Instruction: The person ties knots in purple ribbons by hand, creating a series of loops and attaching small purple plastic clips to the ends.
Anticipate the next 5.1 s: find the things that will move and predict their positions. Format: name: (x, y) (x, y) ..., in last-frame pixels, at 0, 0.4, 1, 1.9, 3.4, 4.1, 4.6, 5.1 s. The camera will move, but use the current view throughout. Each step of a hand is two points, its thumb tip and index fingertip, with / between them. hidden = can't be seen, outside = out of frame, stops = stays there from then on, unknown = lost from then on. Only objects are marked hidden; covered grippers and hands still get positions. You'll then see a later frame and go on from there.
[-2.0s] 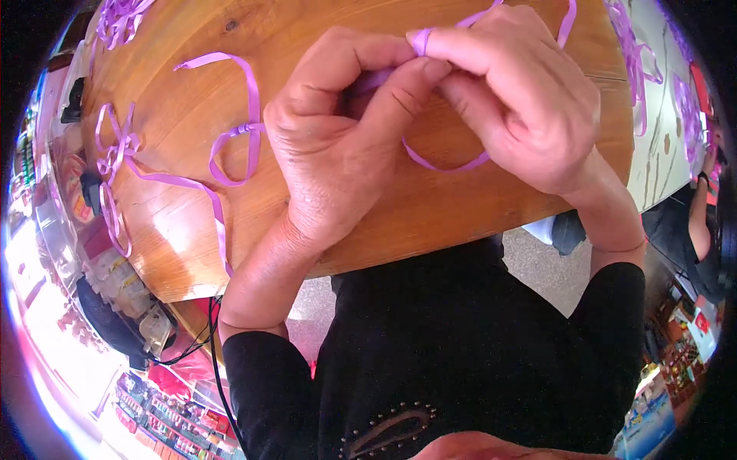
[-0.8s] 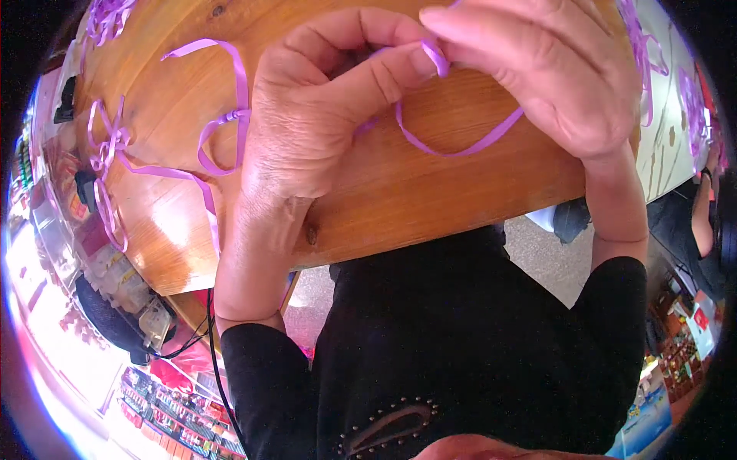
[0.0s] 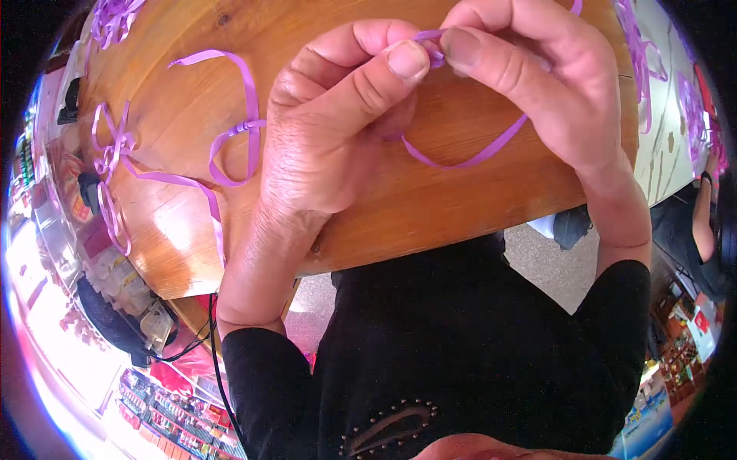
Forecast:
purple ribbon with clip: (394, 136) (398, 138) (383, 67) (381, 81) outside (364, 96) (337, 212) (243, 149)
left hand: (390, 59)/(414, 39) (385, 56)/(416, 36) (406, 67)/(424, 42) (405, 59)/(414, 48) (376, 33)/(370, 21) (334, 134)/(332, 117) (274, 238)/(277, 228) (124, 276)/(129, 266)
right hand: (469, 60)/(456, 44) (485, 74)/(476, 22) (489, 64)/(482, 47) (459, 87)/(455, 23) outside (432, 101)/outside (448, 178)/(441, 176) (668, 89)/(665, 73)

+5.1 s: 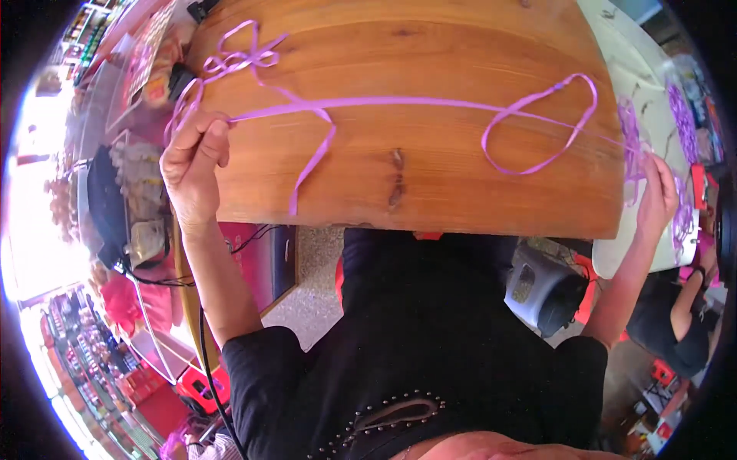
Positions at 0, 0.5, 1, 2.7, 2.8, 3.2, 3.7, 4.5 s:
purple ribbon with clip: (397, 101) (368, 100) (452, 100) (453, 98) (454, 99) (455, 101) (460, 98) (460, 92)
left hand: (221, 125)/(229, 124) (165, 147)/(174, 137) (190, 105)/(213, 105) (463, 100)/(458, 93) (464, 101)/(458, 93) (463, 115)/(459, 102) (461, 134)/(464, 111) (463, 123)/(461, 108)
right hand: (647, 164)/(646, 152) (653, 166)/(648, 154) (669, 139)/(664, 120) (480, 100)/(478, 82) (479, 101)/(478, 82) (478, 109)/(476, 87) (477, 124)/(472, 101) (472, 126)/(470, 93)

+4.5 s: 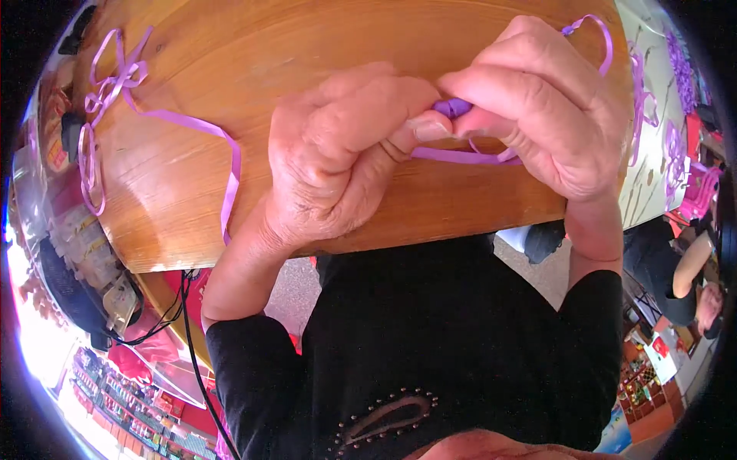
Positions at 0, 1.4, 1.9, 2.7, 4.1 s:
purple ribbon with clip: (455, 156) (447, 138) (569, 49) outside outside
purple ribbon with clip: (124, 90) (124, 90) (124, 90) (122, 89) (171, 121)
purple ribbon loop with clip: (507, 162) (507, 162) (622, 95) hidden hidden
left hand: (440, 125)/(437, 105) (325, 40)/(320, 10) (221, 38)/(214, 21) (95, 96)/(88, 92) (418, 34)/(423, 37)
right hand: (458, 134)/(455, 77) (531, 37)/(530, 30) (631, 37)/(634, 24) (517, 44)/(512, 23) (532, 22)/outside

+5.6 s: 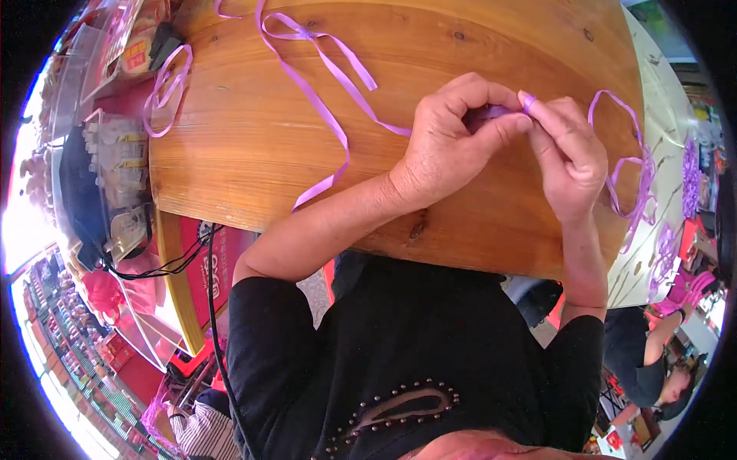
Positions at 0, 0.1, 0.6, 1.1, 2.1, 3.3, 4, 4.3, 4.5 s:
purple ribbon with clip: (328, 63) (331, 65) (362, 66) (363, 66) (398, 70) (432, 75) (421, 72) (420, 71) (385, 71)
left hand: (515, 122)/(515, 110) (516, 125)/(516, 114) (518, 126)/(521, 122) (507, 123)/(506, 121) (514, 119)/(508, 108) (514, 123)/(517, 115) (501, 122)/(505, 114) (504, 120)/(506, 113) (497, 120)/(498, 117)
right hand: (532, 126)/(526, 98) (532, 126)/(527, 102) (525, 137)/(521, 106) (528, 139)/(520, 112) (546, 144)/(546, 130) (555, 133)/(566, 139) (553, 118)/(554, 93) (537, 135)/(537, 91) (527, 133)/(528, 106)

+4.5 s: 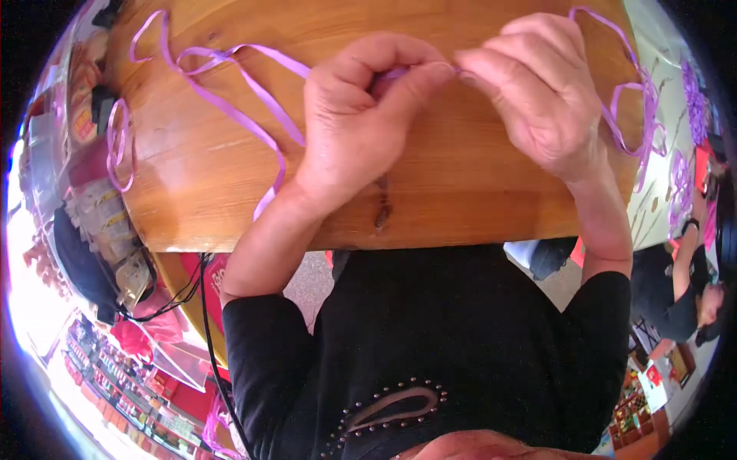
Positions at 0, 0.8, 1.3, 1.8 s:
purple ribbon with clip: (248, 78) (235, 72) (245, 69) (313, 103)
left hand: (436, 72)/(436, 67) (410, 46)/(412, 38) (419, 61)/(419, 49) (351, 34)/(348, 22)
right hand: (479, 79)/(468, 44) (491, 60)/outside (498, 70)/(498, 30) (547, 28)/(547, 26)

